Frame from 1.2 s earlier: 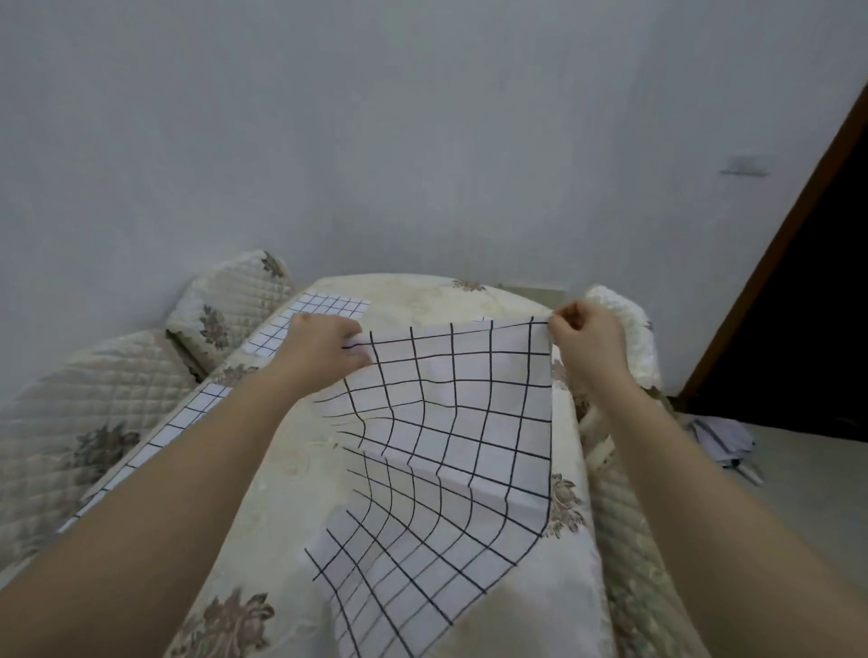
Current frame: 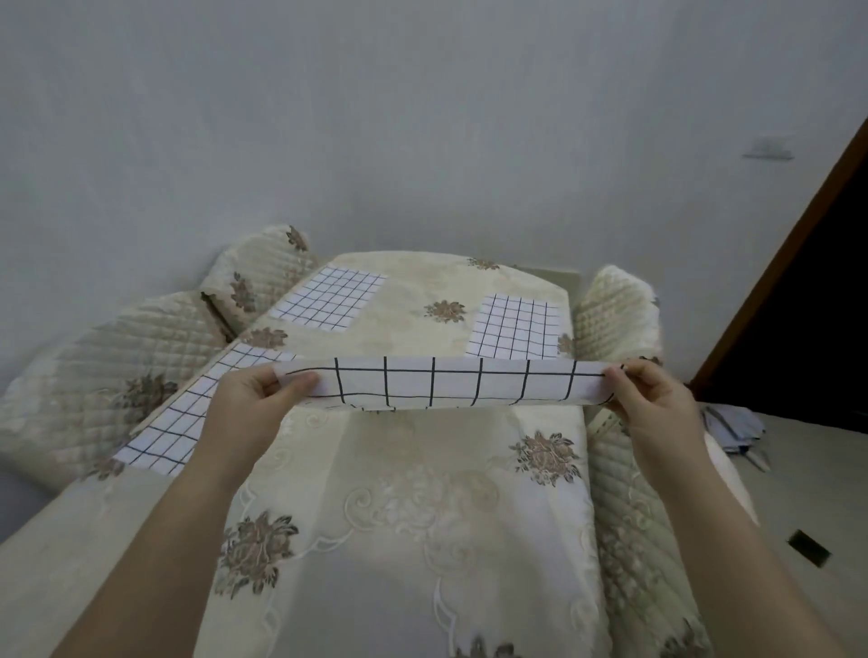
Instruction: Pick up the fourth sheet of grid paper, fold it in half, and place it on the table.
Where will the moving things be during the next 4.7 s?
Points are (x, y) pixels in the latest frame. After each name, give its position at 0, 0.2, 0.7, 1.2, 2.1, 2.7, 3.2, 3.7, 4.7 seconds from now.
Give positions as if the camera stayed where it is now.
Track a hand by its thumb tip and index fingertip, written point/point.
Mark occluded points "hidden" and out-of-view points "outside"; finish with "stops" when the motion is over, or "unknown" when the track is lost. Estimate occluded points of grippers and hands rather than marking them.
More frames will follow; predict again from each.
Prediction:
white sheet with black grid: (445, 383) (442, 435) (431, 528) (428, 558) (423, 531) stops
left hand: (317, 375)/(323, 373) (315, 430)/(323, 437) (300, 540)/(298, 548) (313, 519)/(308, 534) (330, 469)/(327, 478) (415, 523)/(419, 491) (377, 517)/(363, 487) (403, 584)/(399, 550) (296, 590)/(285, 564)
right hand: (608, 367)/(601, 372) (598, 424)/(591, 431) (585, 523)/(578, 529) (549, 500)/(545, 507) (512, 460)/(510, 461) (415, 507)/(413, 492) (474, 508)/(478, 481) (410, 589)/(408, 546) (493, 585)/(491, 555)

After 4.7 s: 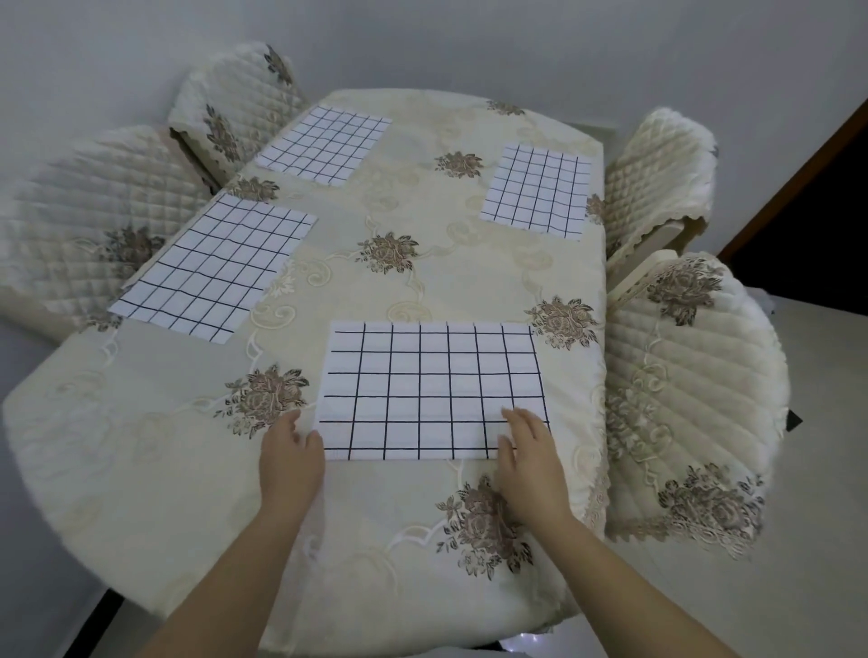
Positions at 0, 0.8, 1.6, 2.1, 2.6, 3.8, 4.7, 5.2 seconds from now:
white sheet with black grid: (434, 388) (440, 371) (479, 386) (497, 370) (503, 347) (505, 338) (509, 342) (505, 345)
left hand: (311, 432)/(298, 410) (387, 465)/(378, 464) (357, 381)/(375, 397) (423, 370)/(425, 374) (441, 338)/(439, 333) (467, 339)/(465, 323) (491, 368)/(478, 327) (519, 307)/(506, 275)
right hand: (504, 433)/(502, 408) (446, 444)/(432, 454) (530, 444)/(521, 449) (563, 416)/(558, 415) (568, 391)/(566, 391) (545, 370)/(552, 351) (526, 373)/(553, 346) (520, 303)/(539, 282)

